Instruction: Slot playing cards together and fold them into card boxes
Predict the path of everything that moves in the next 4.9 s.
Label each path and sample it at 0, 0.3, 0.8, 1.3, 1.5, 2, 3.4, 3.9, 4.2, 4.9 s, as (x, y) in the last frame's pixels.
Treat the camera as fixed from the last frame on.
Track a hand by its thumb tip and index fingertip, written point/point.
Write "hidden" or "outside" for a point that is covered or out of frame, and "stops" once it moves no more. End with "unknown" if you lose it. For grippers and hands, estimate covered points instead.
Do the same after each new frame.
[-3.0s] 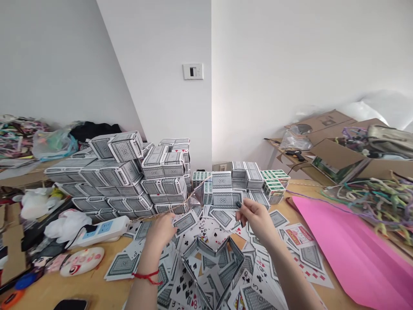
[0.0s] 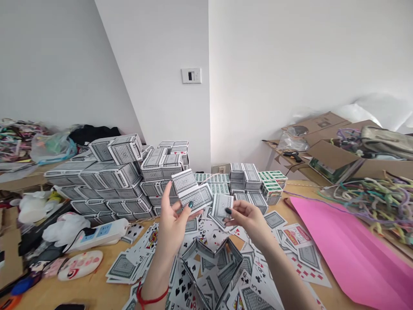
interlocked playing card assembly: (192, 193) (196, 195) (202, 198) (198, 194) (194, 193) (197, 193) (204, 201) (204, 206) (207, 206) (210, 207)
small folded playing card: (223, 206) (229, 199) (230, 199) (233, 199) (232, 199) (231, 200) (226, 206) (224, 211) (228, 211) (232, 211)
left hand: (189, 203)/(172, 184) (195, 205)/(191, 192) (203, 209)/(204, 200) (199, 206)/(198, 198) (196, 205)/(196, 196) (199, 205)/(199, 202) (206, 211)/(206, 202) (201, 206)/(194, 196) (202, 207)/(195, 198) (207, 217)/(199, 195)
right hand: (229, 209)/(229, 210) (233, 206)/(234, 188) (232, 204)/(230, 203) (234, 205)/(232, 202) (233, 206)/(231, 203) (232, 206)/(229, 204) (226, 209)/(221, 209) (220, 213)/(219, 211) (222, 212)/(222, 213) (224, 220)/(228, 217)

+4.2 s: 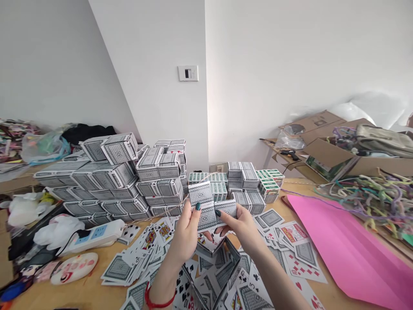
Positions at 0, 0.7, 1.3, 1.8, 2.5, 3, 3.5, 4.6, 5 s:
interlocked playing card assembly: (204, 206) (207, 207) (202, 214) (186, 205) (185, 203) (188, 202) (191, 202) stops
small folded playing card: (225, 211) (229, 211) (222, 211) (204, 197) (199, 194) (202, 192) (204, 190) stops
flat gray-backed playing card: hidden hidden hidden (218, 215) (220, 206) (223, 202) (225, 207) (227, 210) (228, 209)
left hand: (199, 207)/(192, 198) (204, 217)/(196, 195) (211, 218)/(209, 206) (188, 205)/(181, 210) (184, 203)/(164, 199) (186, 204)/(174, 196) stops
right hand: (219, 212)/(220, 212) (221, 220)/(226, 216) (225, 212)/(226, 203) (225, 229)/(221, 217) (229, 208)/(228, 214) (235, 204)/(230, 211) (232, 206)/(230, 198) (234, 205)/(232, 201) (235, 203)/(233, 200)

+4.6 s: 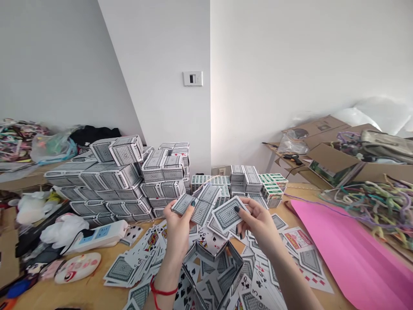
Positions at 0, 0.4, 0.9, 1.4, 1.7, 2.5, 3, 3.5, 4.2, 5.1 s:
interlocked playing card assembly: (196, 205) (197, 204) (201, 203) (204, 203) (203, 204) (204, 204) (205, 203) (207, 205) (210, 205) (211, 205)
flat gray-backed playing card: (230, 213) (231, 212) (233, 209) (233, 205) (232, 204) (231, 208) stops
left hand: (193, 205)/(178, 201) (192, 205)/(176, 200) (195, 206)/(185, 197) (196, 209)/(191, 196) (196, 210)/(191, 198) (198, 211)/(191, 199) (202, 212)/(192, 200) (202, 214)/(191, 198) (207, 214)/(200, 205) (209, 215)/(202, 207)
right hand: (237, 208)/(235, 204) (238, 206)/(237, 203) (239, 204)/(238, 203) (240, 203)/(240, 204) (241, 202)/(239, 203) (234, 208)/(238, 220) (234, 208)/(238, 220) (235, 209)/(240, 221) (231, 211)/(237, 222) (230, 211)/(233, 220)

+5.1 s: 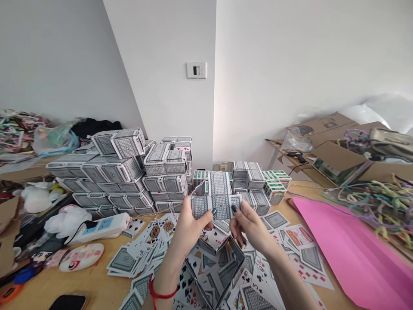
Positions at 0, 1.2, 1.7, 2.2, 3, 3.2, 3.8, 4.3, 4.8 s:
left hand: (212, 210)/(204, 202) (209, 206)/(207, 194) (208, 206)/(194, 192) (213, 208)/(207, 197) (217, 213)/(216, 212) (219, 213)/(219, 215) (213, 209)/(205, 226) (212, 210)/(205, 228) (215, 210)/(214, 217)

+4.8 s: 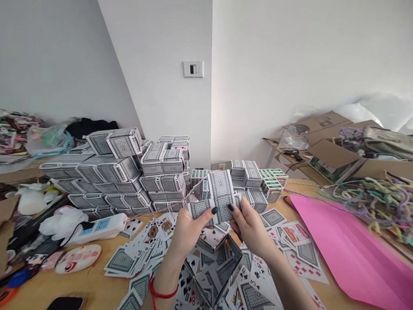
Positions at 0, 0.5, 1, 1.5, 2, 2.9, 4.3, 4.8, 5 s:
interlocked playing card assembly: (216, 201) (214, 200) (215, 202) (214, 204) (209, 202) (204, 216) (191, 193) (193, 201) (195, 203)
small folded playing card: (220, 183) (223, 184) (223, 186) (220, 186) (213, 185) (197, 197) hidden hidden hidden
flat gray-backed playing card: (237, 202) hidden hidden hidden (227, 208) (220, 208) (208, 233) (227, 213) (225, 213)
left hand: (212, 208)/(211, 215) (215, 212)/(215, 219) (211, 214)/(209, 224) (211, 210)/(209, 213) (207, 206)/(200, 197) (207, 212)/(205, 207) (193, 199)/(171, 189) (191, 201)/(185, 192) (194, 203)/(186, 196)
right hand: (232, 205)/(238, 215) (225, 211)/(226, 191) (227, 209)/(224, 210) (228, 211)/(226, 215) (230, 206)/(228, 211) (228, 205)/(221, 202) (214, 226)/(215, 231) (231, 210)/(224, 209) (231, 208)/(225, 209)

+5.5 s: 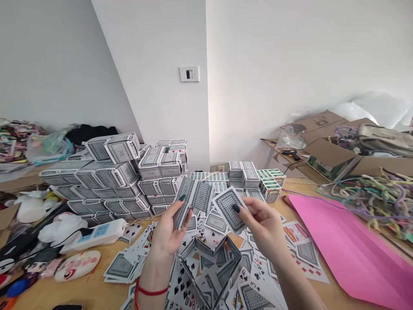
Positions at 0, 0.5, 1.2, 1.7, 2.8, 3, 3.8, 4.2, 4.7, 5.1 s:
interlocked playing card assembly: (192, 200) (194, 200) (193, 199) (199, 200) (206, 206) stops
flat gray-backed playing card: (232, 209) (230, 214) (228, 212) (231, 211) (234, 216) (234, 216) (236, 218) stops
left hand: (183, 202)/(180, 203) (184, 201)/(182, 199) (185, 200)/(178, 197) (188, 201)/(178, 198) (199, 204)/(195, 199) (198, 204)/(193, 199) (197, 204)/(194, 202) (198, 207)/(197, 209) (197, 208)/(195, 216) (195, 208)/(195, 213)
right hand: (240, 207)/(234, 205) (237, 209)/(226, 203) (230, 211)/(230, 216) (234, 208)/(240, 222) (234, 211)/(240, 225) (235, 211)/(240, 226) (236, 214)/(238, 226) (237, 215)/(238, 229) (236, 214)/(236, 227) (234, 213)/(235, 225)

